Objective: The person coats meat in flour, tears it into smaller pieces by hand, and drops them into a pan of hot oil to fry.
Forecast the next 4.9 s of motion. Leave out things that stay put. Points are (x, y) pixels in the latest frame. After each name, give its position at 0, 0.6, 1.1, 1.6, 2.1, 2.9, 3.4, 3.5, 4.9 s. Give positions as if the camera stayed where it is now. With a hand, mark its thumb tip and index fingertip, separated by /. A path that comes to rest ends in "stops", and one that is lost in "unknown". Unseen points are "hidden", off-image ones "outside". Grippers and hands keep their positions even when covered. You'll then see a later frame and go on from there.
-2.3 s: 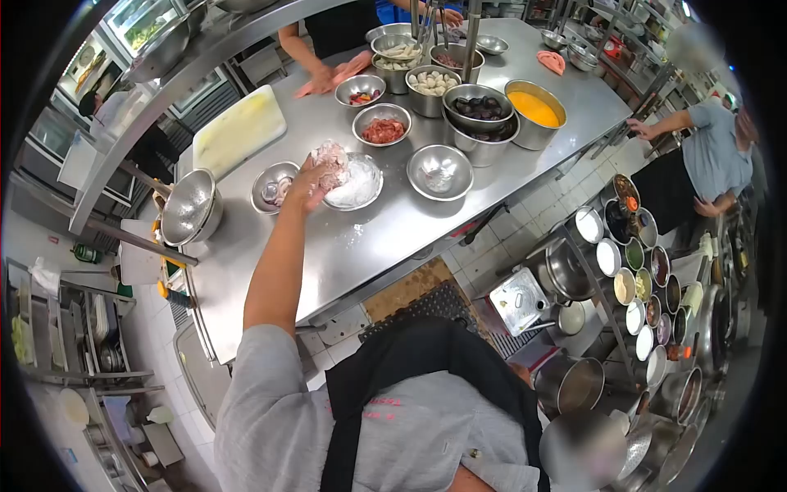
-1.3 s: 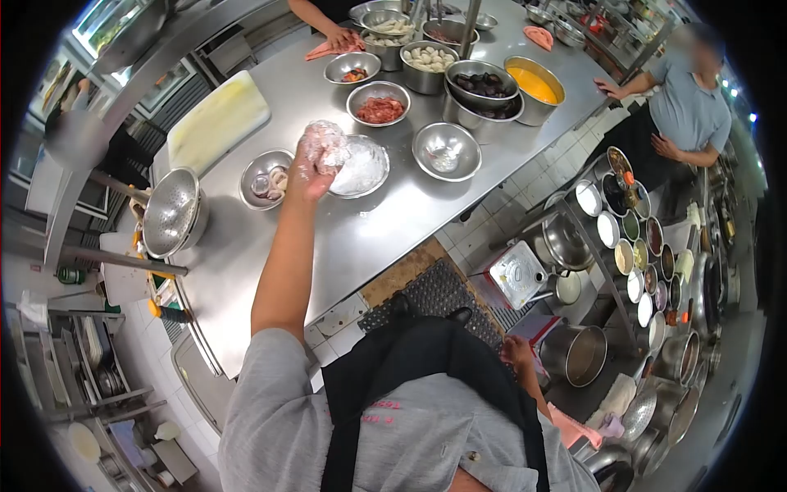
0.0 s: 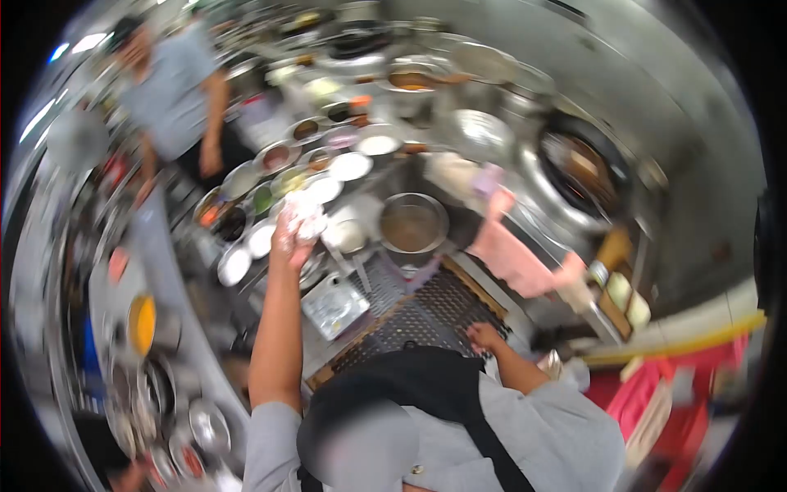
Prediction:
clump of flour-coated meat: (304, 218) (509, 262) (562, 306) (594, 326) (595, 327) (600, 333) stops
small floured meat piece: hidden hidden hidden hidden hidden hidden hidden (606, 356) (606, 379)
left hand: (292, 203)/(304, 198) (511, 247)/(521, 251) (571, 294)/(577, 296) (605, 313)/(607, 320) (605, 316)/(606, 321) (613, 328)/(613, 335) stops
right hand: (469, 332)/(469, 336) (504, 283)/(531, 266) (558, 317)/(579, 306) (591, 340)/(607, 326) (592, 342)/(607, 330) (598, 349)/(609, 345) (602, 357)/(607, 352) (606, 360)/(610, 353) (607, 377)/(609, 374)

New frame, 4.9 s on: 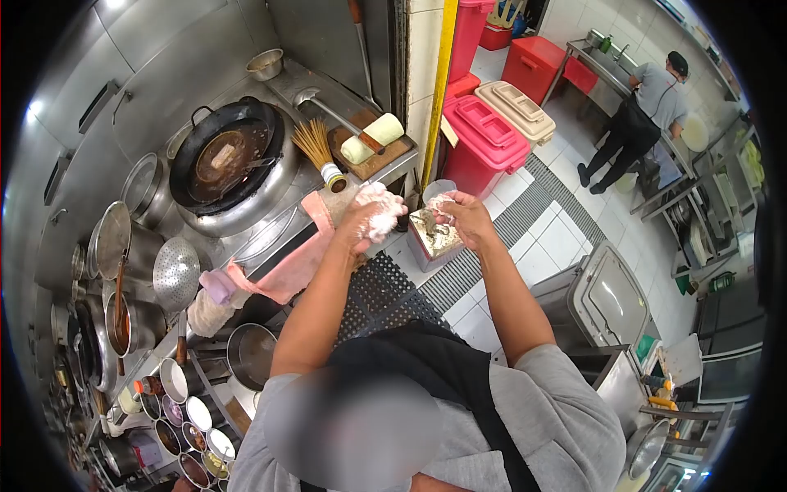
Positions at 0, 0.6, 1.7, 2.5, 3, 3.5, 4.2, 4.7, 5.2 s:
clump of flour-coated meat: (380, 210) (402, 205) (395, 224) (425, 214) (321, 247) (253, 301) (235, 282) (227, 271) (236, 252)
small floured meat piece: (441, 205) (435, 201) (482, 207) (532, 249) (462, 208) (377, 191) (318, 148) (263, 121) (227, 125)
left hand: (385, 203)/(387, 190) (409, 199)/(407, 183) (401, 210)/(394, 209) (437, 196)/(431, 195) (312, 231)/(318, 224) (243, 287)/(248, 280) (216, 271)/(221, 257) (211, 265)/(218, 256) (220, 242)/(229, 234)
right hand: (440, 204)/(437, 199) (433, 204)/(429, 196) (473, 207)/(474, 205) (524, 250)/(521, 244) (462, 203)/(454, 201) (393, 192)/(380, 176) (329, 146)/(325, 141) (264, 122)/(261, 120) (283, 138)/(278, 136)

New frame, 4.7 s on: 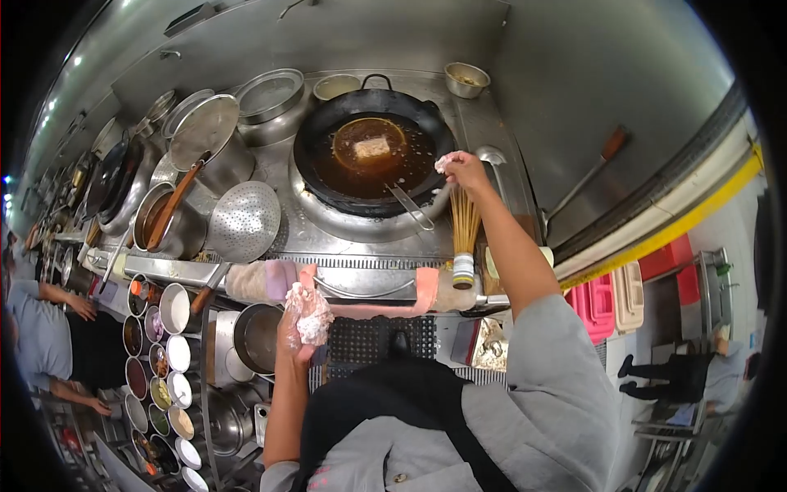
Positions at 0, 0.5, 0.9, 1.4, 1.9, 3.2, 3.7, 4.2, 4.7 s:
clump of flour-coated meat: (310, 315) (334, 309) (428, 342) (486, 393) (520, 416) (518, 411) (515, 404) (511, 400) (495, 397)
small floured meat piece: (444, 162) (416, 154) hidden hidden hidden hidden hidden hidden hidden
left hand: (296, 298)/(309, 288) (323, 284)/(337, 282) (438, 325)/(453, 317) (495, 386)/(504, 376) (531, 408)/(537, 403) (528, 405)/(535, 399) (523, 397)/(529, 392) (522, 392)/(525, 389) (503, 390)/(506, 388)
right hand: (445, 165)/(443, 158) (465, 227)/(460, 216) (442, 350)/(446, 320) (519, 388)/(520, 378) (545, 411)/(542, 404) (535, 406)/(536, 395) (538, 398)/(539, 389) (534, 397)/(539, 388) (523, 384)/(527, 376)

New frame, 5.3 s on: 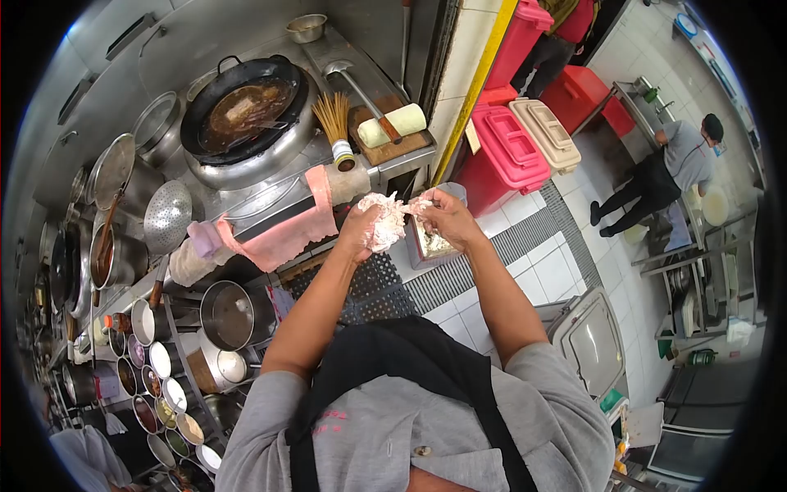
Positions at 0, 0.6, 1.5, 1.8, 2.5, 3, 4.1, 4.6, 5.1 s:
clump of flour-coated meat: (382, 221) (389, 224) (373, 219) (379, 220) (365, 214) (364, 208) (286, 223) (264, 213) (233, 197)
small floured meat piece: hidden hidden (413, 193) (407, 197) (391, 193) (384, 198) (379, 169) (343, 146) (281, 95)
left hand: (383, 206)/(390, 203) (397, 213)/(402, 210) (378, 204)/(383, 203) (390, 211)/(394, 204) (372, 200)/(376, 199) (372, 197)/(373, 196) (284, 206)/(290, 200) (259, 197)/(266, 190) (228, 183)/(235, 179)
right hand: (420, 208)/(416, 202) (413, 206)/(407, 202) (420, 195)/(418, 192) (400, 207)/(400, 203) (385, 199)/(382, 195) (377, 200)/(378, 200) (381, 176)/(378, 166) (350, 143)/(348, 139) (279, 94)/(281, 91)

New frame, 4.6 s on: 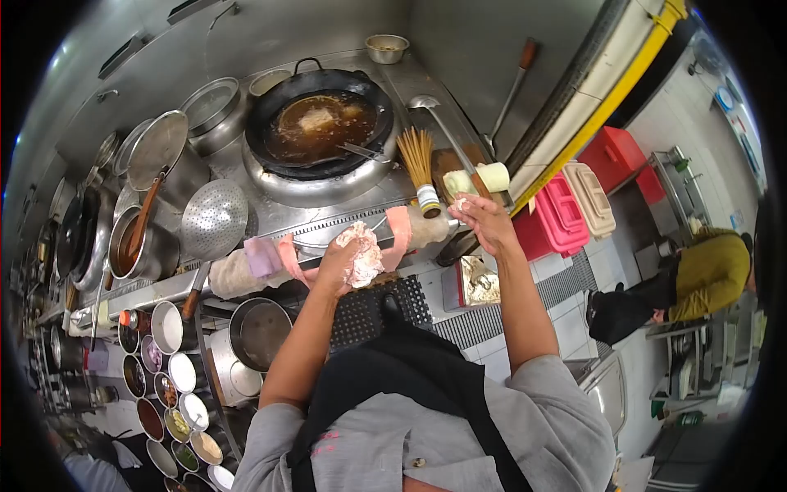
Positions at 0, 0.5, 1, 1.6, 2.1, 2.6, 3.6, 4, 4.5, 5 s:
clump of flour-coated meat: (362, 256) (326, 230) (329, 217) (361, 228) (368, 239) (370, 230) (381, 228) (370, 230) (352, 229) (344, 222)
small floured meat piece: (459, 205) (380, 122) (350, 113) (350, 113) (350, 113) (350, 113) hidden hidden hidden hidden
small floured meat piece: hidden hidden hidden hidden hidden (393, 193) (414, 185) (421, 175) (414, 150) (409, 134)
left hand: (360, 238)/(367, 230) (323, 212)/(328, 208) (315, 196)/(330, 192) (355, 204)/(362, 203) (369, 211)/(377, 209) (371, 209)/(378, 205) (384, 205)/(390, 206) (371, 209)/(378, 212) (352, 210)/(358, 212) (340, 200)/(346, 203)
right hand: (465, 204)/(458, 197) (379, 121)/(380, 119) (374, 141)/(368, 143) (380, 206)/(375, 201) (378, 225)/(374, 208) (389, 201)/(388, 193) (413, 192)/(411, 193) (421, 176)/(415, 172) (413, 154)/(410, 146) (406, 124)/(407, 129)

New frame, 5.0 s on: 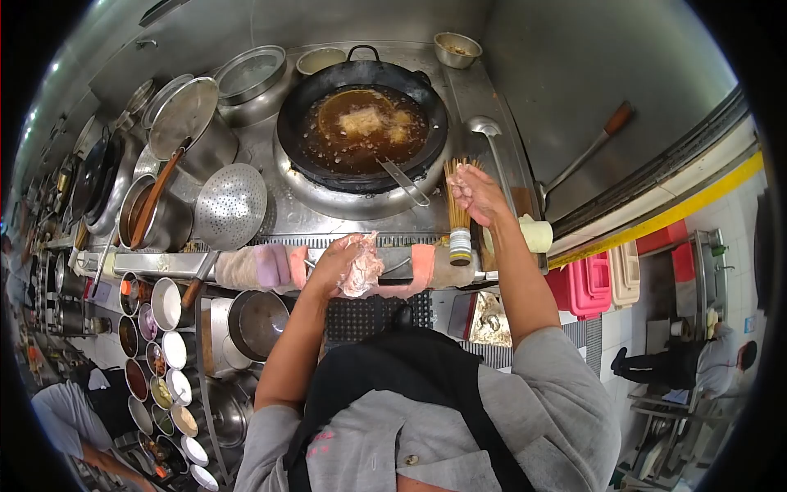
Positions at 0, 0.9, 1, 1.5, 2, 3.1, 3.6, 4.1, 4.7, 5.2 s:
clump of flour-coated meat: (360, 267) (345, 270) (346, 272) (357, 243) (359, 259) (371, 254) (372, 253) (370, 256) (360, 250) (349, 247)
small floured meat piece: (459, 180) (429, 130) (431, 123) hidden hidden hidden hidden hidden hidden hidden
small floured meat piece: hidden hidden hidden hidden hidden (395, 244) (409, 226) (431, 228) (445, 192) (432, 146)
left hand: (362, 241)/(368, 245) (343, 247)/(350, 249) (344, 248)/(351, 250) (334, 222)/(356, 221) (365, 246)/(362, 229) (365, 254)/(369, 228) (372, 248)/(379, 224) (372, 250)/(378, 231) (360, 246)/(366, 227) (354, 242)/(354, 224)
right hand: (459, 167)/(458, 173) (429, 128)/(430, 129) (432, 124)/(435, 123) (382, 251)/(380, 222) (379, 258)/(373, 242) (392, 252)/(393, 251) (416, 226)/(411, 220) (432, 221)/(430, 215) (443, 192)/(445, 191) (429, 146)/(430, 155)

